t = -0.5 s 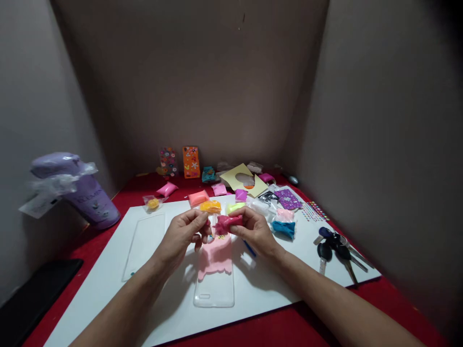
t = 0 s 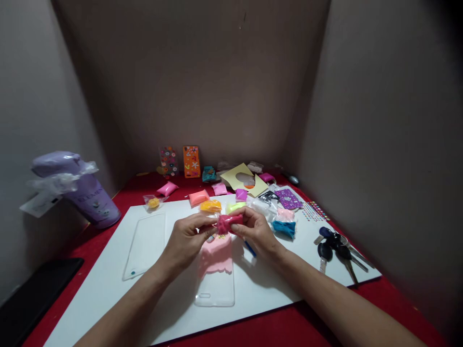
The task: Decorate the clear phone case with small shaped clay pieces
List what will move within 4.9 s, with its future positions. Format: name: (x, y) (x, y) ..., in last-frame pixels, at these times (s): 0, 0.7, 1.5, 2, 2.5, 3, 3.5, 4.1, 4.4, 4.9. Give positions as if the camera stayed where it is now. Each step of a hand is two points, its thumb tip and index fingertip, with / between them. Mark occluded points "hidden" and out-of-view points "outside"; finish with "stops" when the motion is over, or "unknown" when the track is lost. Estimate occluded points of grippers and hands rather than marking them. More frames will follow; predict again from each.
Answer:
left hand: (219, 228)/(223, 223) (216, 220)/(211, 232) (215, 216)/(210, 226) (215, 217)/(214, 225) (220, 227)/(221, 227) (220, 226)/(216, 236) (220, 229)/(216, 238) (218, 230)/(223, 233) (215, 230)/(217, 238) (217, 229)/(217, 233)

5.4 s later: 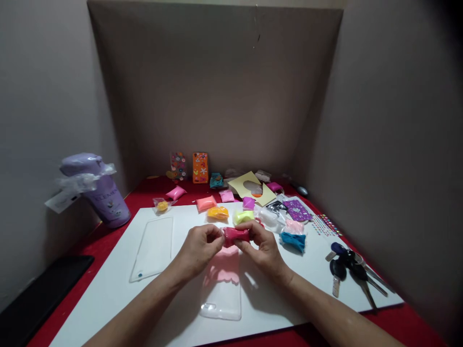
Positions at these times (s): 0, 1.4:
dark pink clay packet: (237, 234) (239, 225)
left hand: (225, 238)/(226, 245) (218, 224)/(220, 222)
right hand: (237, 240)/(237, 230) (241, 229)/(242, 222)

